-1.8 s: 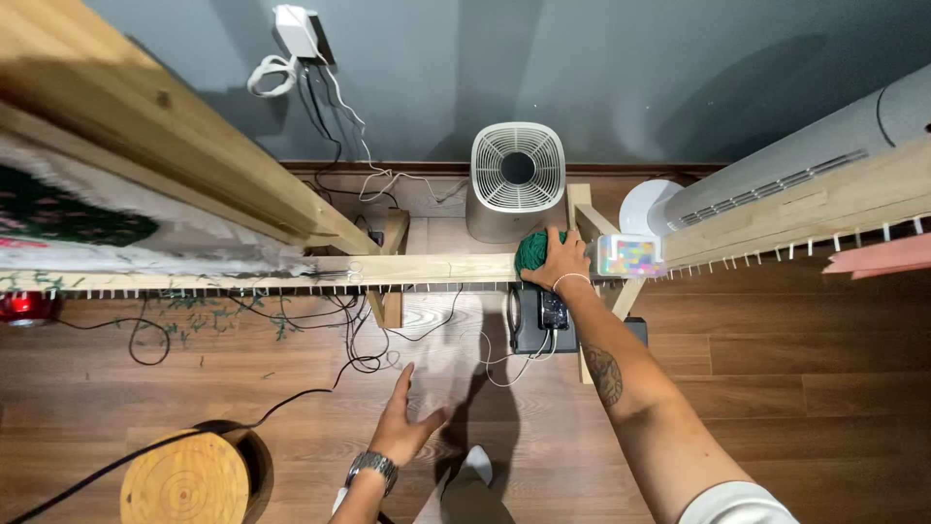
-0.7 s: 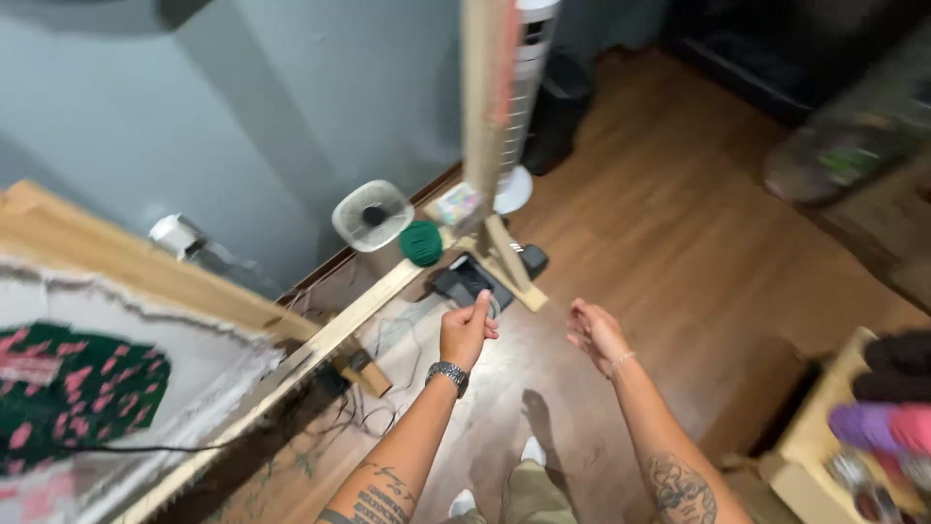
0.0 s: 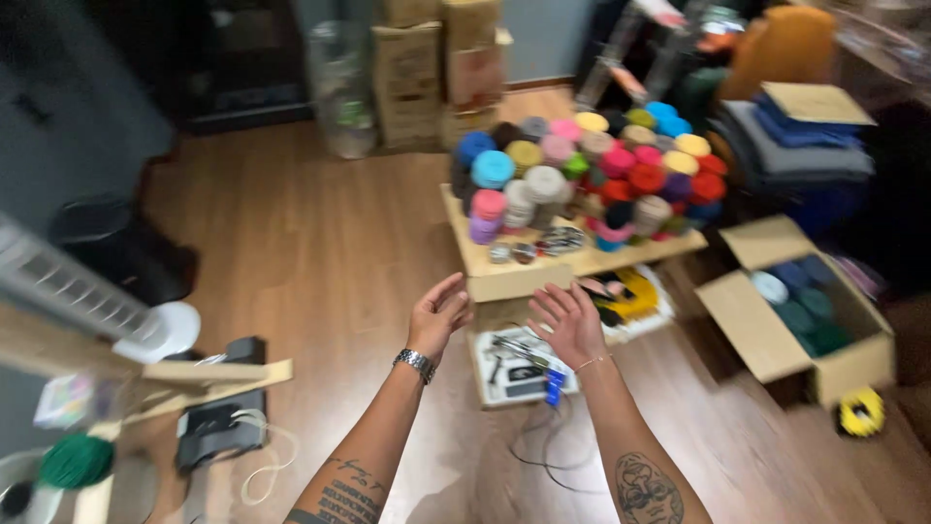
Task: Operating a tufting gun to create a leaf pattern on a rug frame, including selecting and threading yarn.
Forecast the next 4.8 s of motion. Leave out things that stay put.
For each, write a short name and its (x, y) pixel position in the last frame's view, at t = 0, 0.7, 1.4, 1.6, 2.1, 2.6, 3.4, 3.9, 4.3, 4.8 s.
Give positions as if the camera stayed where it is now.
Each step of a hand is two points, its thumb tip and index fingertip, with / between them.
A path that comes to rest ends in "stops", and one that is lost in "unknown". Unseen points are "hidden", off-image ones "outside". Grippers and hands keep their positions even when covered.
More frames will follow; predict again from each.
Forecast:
dark green yarn ball: hidden (814, 319) (814, 319) (814, 319) (814, 319) (814, 319) (814, 319) (901, 357) (899, 343) outside
left hand: (463, 293)/(461, 277) (637, 297)/(646, 311) (772, 266)/(774, 284) (802, 267)/(806, 283) (857, 325)/(868, 336) (847, 335)/(846, 343) (843, 375)/(842, 341) (843, 372)/(837, 343) (887, 363)/(846, 329) outside
right hand: (577, 284)/(548, 285) (847, 384)/(801, 370) outside outside outside (919, 363)/(911, 362) (883, 375)/(879, 363) (890, 377)/(898, 361) (906, 358)/(912, 355) outside

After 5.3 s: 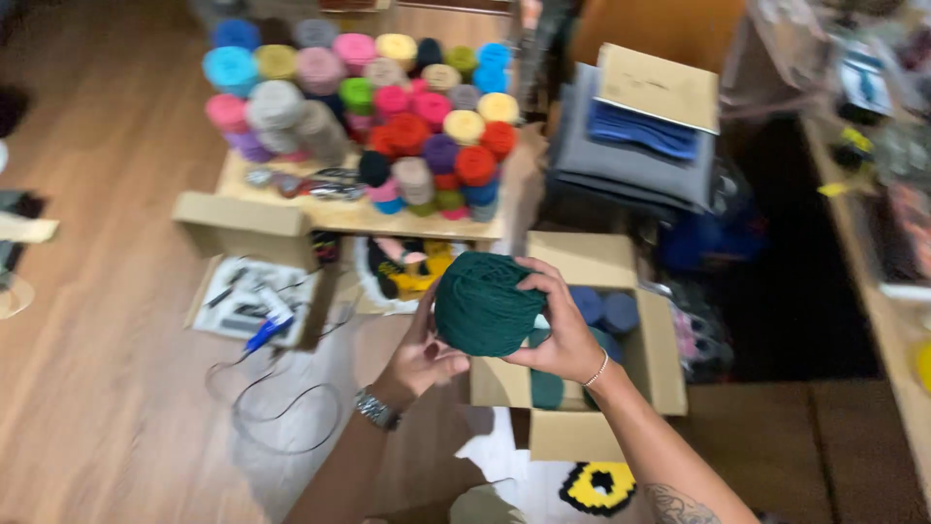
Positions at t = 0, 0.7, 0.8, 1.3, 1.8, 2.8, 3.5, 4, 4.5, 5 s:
dark green yarn ball: (487, 304) (247, 353) (205, 365) (34, 469) outside outside (26, 313) (119, 366) (104, 384) (104, 384)
left hand: (463, 364)/(438, 282) (208, 446)/(111, 389) (145, 465)/(43, 415) outside outside outside outside outside outside outside
right hand: (497, 356)/(518, 285) (200, 440)/(200, 412) (146, 440)/(149, 420) (38, 306)/(47, 316) outside outside outside (28, 379)/(34, 341) (20, 404)/outside (37, 334)/(50, 327)

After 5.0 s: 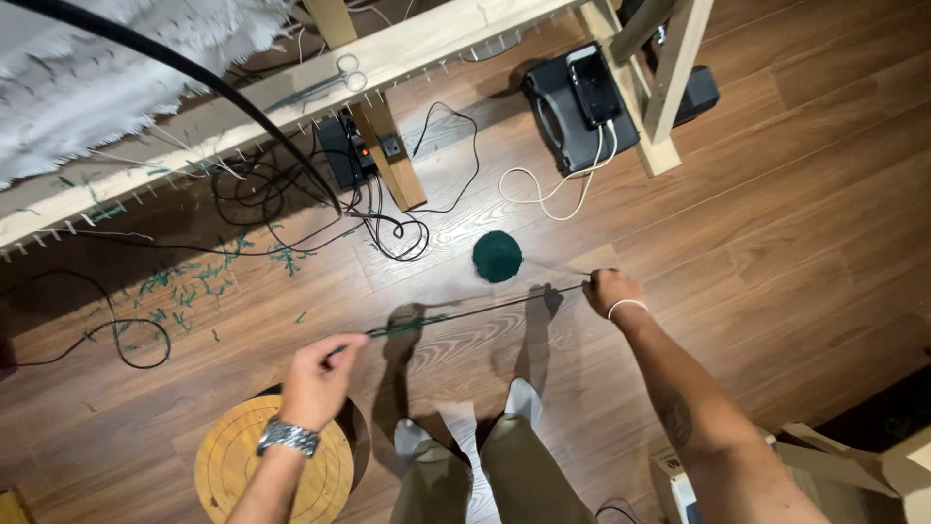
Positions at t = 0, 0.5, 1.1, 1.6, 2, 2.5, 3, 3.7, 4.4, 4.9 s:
left hand: (361, 345)/(362, 339) outside outside unknown
right hand: (582, 286)/(592, 284) (620, 257)/(632, 254) unknown

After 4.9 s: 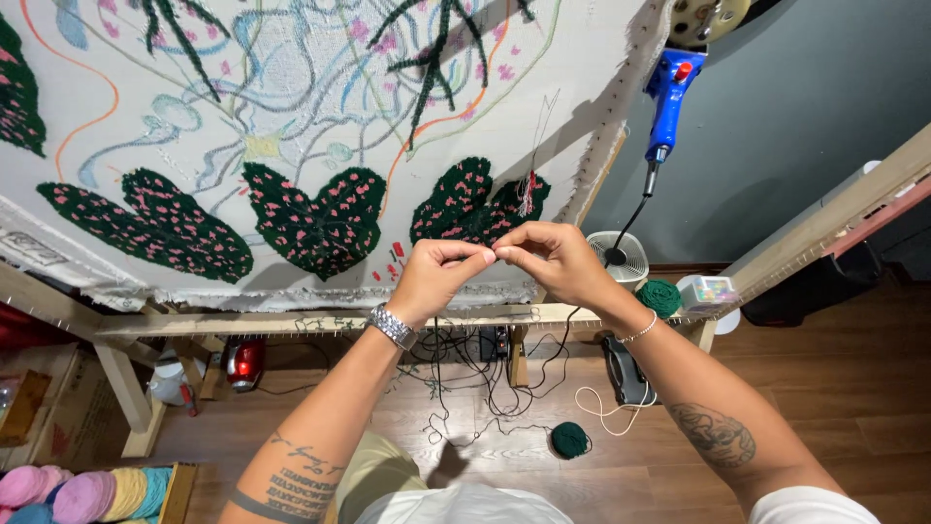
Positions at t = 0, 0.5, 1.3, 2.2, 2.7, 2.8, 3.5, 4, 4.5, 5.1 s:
blue and silver tufting gun: (681, 58) (681, 58) (727, 57) (853, 35) (696, 178) (674, 180) (446, 271) (484, 210) (459, 212) (442, 279)
left hand: (488, 257)/(493, 257) (499, 237)/(503, 225) (538, 253)/(547, 252) (603, 187)/(612, 199) (537, 255)/(539, 257) (538, 244)/(537, 246) (421, 176)/(419, 174) (320, 237)/(325, 237) (322, 311)/(328, 314) (339, 362)/(356, 361)
right hand: (502, 254)/(497, 250) (511, 209)/(523, 236) (711, 133)/(677, 173) (788, 179)/(790, 192) (699, 266)/(725, 248) (686, 266)/(711, 247) (418, 368)/(423, 344) (452, 308)/(468, 268) (419, 283)/(429, 261) (431, 368)/(453, 326)

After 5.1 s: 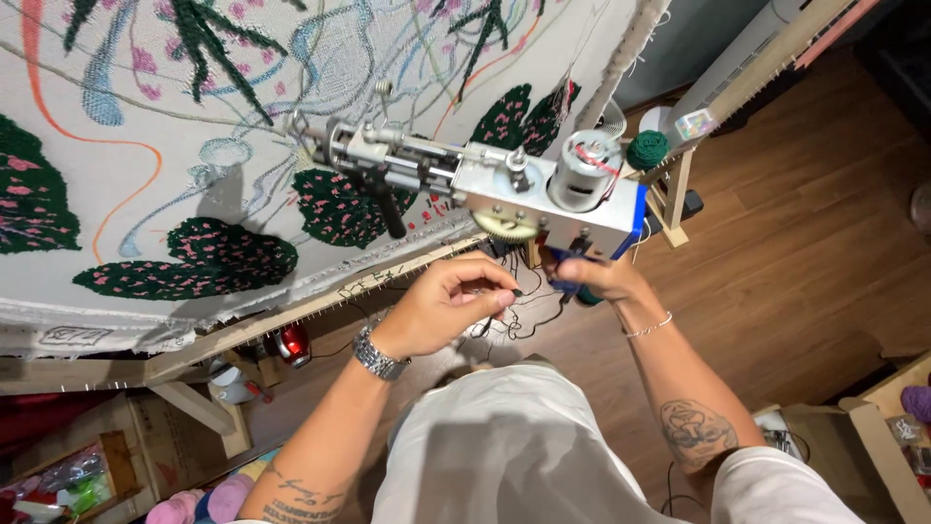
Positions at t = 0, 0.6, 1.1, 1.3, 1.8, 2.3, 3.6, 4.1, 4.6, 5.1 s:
blue and silver tufting gun: (516, 196) (457, 230) (457, 236) (448, 236) (431, 207) (399, 186) (256, 341) (335, 369) (391, 360) (400, 345)
left hand: (505, 298)/(514, 292) (523, 284)/(531, 271) (407, 279)/(405, 277) (396, 264)/(387, 254) (372, 245)/(376, 265) (317, 245)/(330, 250) (236, 226)/(236, 257) (338, 241)/(332, 277) (363, 259)/(353, 287) (334, 271)/(338, 274)
right hand: (565, 273)/(554, 233) (511, 291)/(507, 237) (539, 285)/(510, 266) (534, 282)/(504, 262) (501, 240)/(483, 236) (531, 196)/(507, 197) (558, 164)/(567, 169) (497, 214)/(490, 231) (471, 253)/(458, 267) (437, 274)/(424, 269)

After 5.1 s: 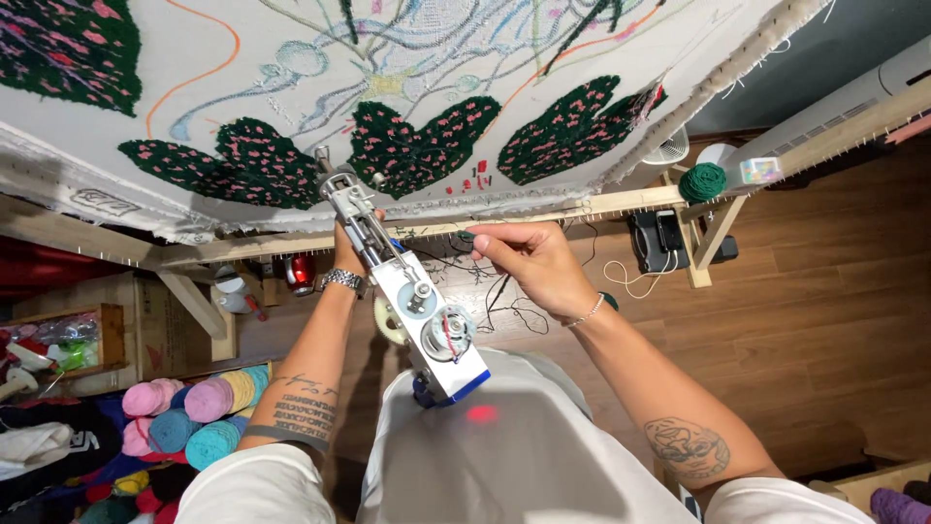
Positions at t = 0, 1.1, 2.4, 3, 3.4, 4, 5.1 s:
blue and silver tufting gun: (415, 298) (449, 315) (455, 334) (456, 329) (455, 324) (453, 332) (458, 332)
left hand: (369, 207)/(372, 211) (413, 220)/(393, 205) (453, 197)/(455, 200) (431, 192)/(430, 176) (435, 196)/(439, 188) (427, 197)/(438, 194) (434, 201)/(437, 194)
right hand: (482, 244)/(469, 234) (451, 220)/(453, 207) (481, 191)/(470, 173) (458, 205)/(462, 165) (443, 211)/(459, 160) (455, 215)/(445, 166) (459, 191)/(467, 206)

